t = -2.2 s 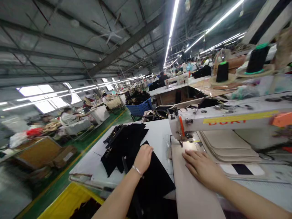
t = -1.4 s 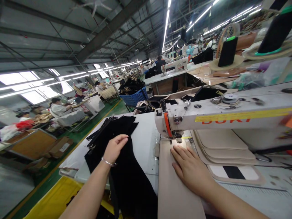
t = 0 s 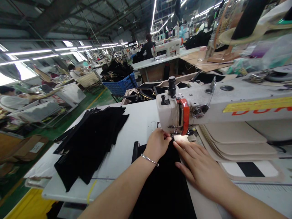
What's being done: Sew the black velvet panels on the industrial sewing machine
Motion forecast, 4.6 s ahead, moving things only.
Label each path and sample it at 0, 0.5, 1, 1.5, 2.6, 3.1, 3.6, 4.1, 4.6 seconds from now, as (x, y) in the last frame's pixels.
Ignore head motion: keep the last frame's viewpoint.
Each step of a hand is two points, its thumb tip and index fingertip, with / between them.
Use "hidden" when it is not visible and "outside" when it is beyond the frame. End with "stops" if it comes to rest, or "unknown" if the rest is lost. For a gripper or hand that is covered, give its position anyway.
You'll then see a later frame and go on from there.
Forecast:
black velvet panel with zipper: (162, 186) (163, 188) (163, 187) (163, 188) (158, 175) (157, 180) (158, 178) (154, 161) (153, 144)
beige leather panel: (198, 192) (200, 197) (200, 195) (200, 197) (197, 182) (200, 191) (196, 182) (191, 164) (188, 152)
left hand: (169, 137)/(170, 136) (170, 138)/(172, 136) (170, 138)/(171, 138) (170, 138)/(170, 137) outside/(188, 190) outside (179, 185)/(186, 168) (183, 201)/(189, 187) (177, 182)/(184, 180)
right hand: (179, 164)/(175, 144) (179, 164)/(175, 144) (180, 164)/(175, 144) (180, 163)/(175, 145) (194, 203)/(185, 179) outside unknown

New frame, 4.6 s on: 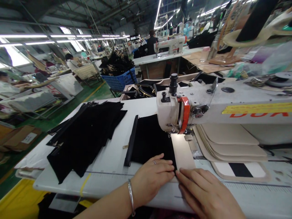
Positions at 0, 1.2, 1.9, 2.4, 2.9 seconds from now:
black velvet panel with zipper: (150, 141) (149, 117) (147, 117) hidden hidden
beige leather panel: (183, 151) (177, 138) (177, 138) hidden hidden
beige leather panel: (227, 134) (227, 134) (227, 134) (227, 134) (235, 137)
left hand: (170, 179)/(177, 177) (165, 139)/(169, 140) (165, 139)/(170, 141) unknown
right hand: (186, 187)/(177, 174) (177, 152)/(171, 139) (177, 152)/(171, 141) (179, 152)/(174, 144) (203, 148)/(203, 133)

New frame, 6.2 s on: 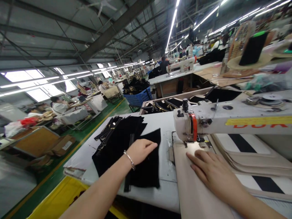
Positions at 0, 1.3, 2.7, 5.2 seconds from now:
black velvet panel with zipper: (144, 161) (174, 195) (179, 187) (171, 158)
beige leather panel: (196, 186) (207, 191) (215, 201) (202, 167)
left hand: (151, 145)/(153, 139) (164, 149)/(162, 148) (184, 150)/(186, 149) (194, 202)/(202, 199)

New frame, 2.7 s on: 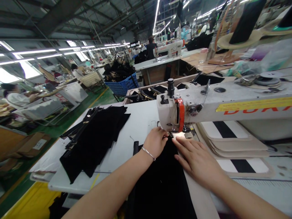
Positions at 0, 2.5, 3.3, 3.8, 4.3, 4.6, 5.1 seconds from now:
black velvet panel with zipper: (162, 182) (154, 151) (152, 132) (150, 121) (149, 118) (150, 119) (148, 116)
beige leather panel: (196, 190) (186, 157) (183, 144) (180, 138) (180, 137) (179, 138) hidden
left hand: (169, 140)/(170, 139) (177, 196)/(185, 191) (172, 160)/(177, 157) (170, 144)/(173, 144) (167, 140)/(172, 139) (168, 141)/(172, 140) (165, 138)/(166, 133)

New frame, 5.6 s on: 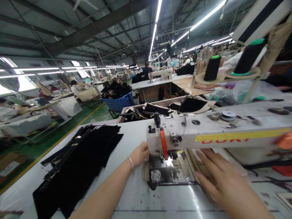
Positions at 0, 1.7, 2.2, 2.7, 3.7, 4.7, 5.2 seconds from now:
black velvet panel with zipper: (78, 170) (78, 170) (78, 170) (78, 170) (133, 198) (151, 218) outside
beige leather panel: (217, 161) outside (174, 213) (172, 208) (175, 213) outside outside

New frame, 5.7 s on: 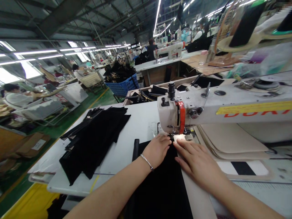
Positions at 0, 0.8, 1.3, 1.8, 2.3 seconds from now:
black velvet panel with zipper: (161, 182) (160, 182) (158, 170) (155, 149) (154, 134)
beige leather panel: (195, 190) (194, 179) (190, 172) (186, 157) (184, 148)
left hand: (169, 148)/(174, 144) (179, 208)/(187, 184) (177, 184)/(183, 169) (176, 190)/(181, 187) (173, 162)/(178, 161)

